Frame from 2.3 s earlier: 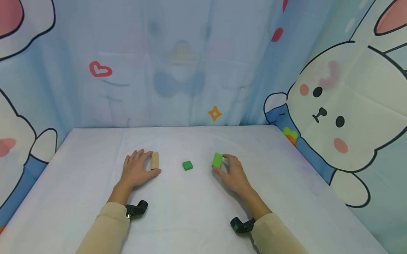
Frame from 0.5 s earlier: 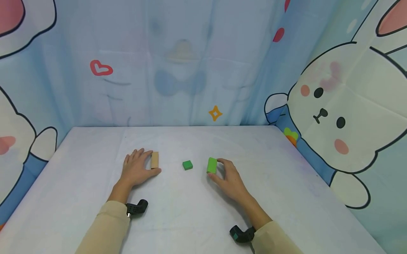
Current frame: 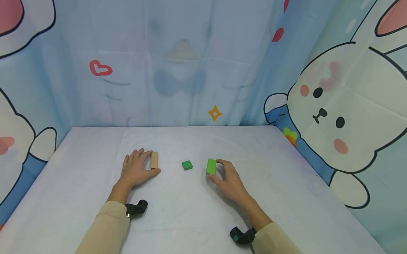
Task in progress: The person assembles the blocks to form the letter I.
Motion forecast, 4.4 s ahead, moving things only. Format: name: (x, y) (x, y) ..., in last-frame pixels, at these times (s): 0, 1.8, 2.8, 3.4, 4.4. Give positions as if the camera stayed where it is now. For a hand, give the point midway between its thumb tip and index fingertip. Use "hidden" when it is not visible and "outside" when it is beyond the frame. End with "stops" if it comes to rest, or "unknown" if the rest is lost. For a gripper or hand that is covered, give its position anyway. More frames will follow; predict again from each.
long light green block: hidden (210, 171) (208, 174) hidden (206, 178)

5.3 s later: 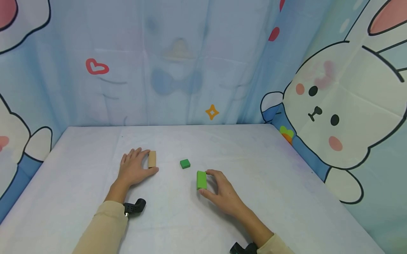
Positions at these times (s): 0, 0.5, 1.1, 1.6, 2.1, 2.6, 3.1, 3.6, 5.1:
long light green block: (202, 180) (201, 181) (201, 182) (200, 184) (200, 185) (199, 187) (198, 188) (197, 191) (195, 196)

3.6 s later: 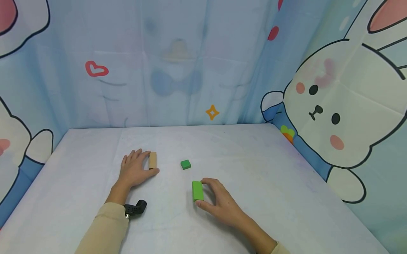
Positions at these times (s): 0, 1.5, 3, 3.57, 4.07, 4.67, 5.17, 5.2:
long light green block: (198, 191) (195, 197) (194, 205) stops
right hand: (210, 189) (207, 194) (206, 203) stops

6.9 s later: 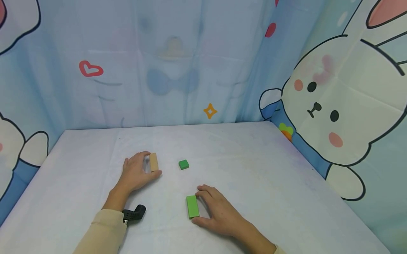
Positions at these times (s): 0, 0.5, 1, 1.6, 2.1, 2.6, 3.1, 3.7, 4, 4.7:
long natural wood block: (154, 162) (157, 164) (161, 166) (162, 167) (170, 170) (173, 172) (177, 175) (182, 180) (183, 180) (186, 182)
left hand: (167, 161) (171, 163) (173, 165) (176, 165) (184, 170) (187, 171) (191, 175) (196, 180) (197, 180) (200, 181)

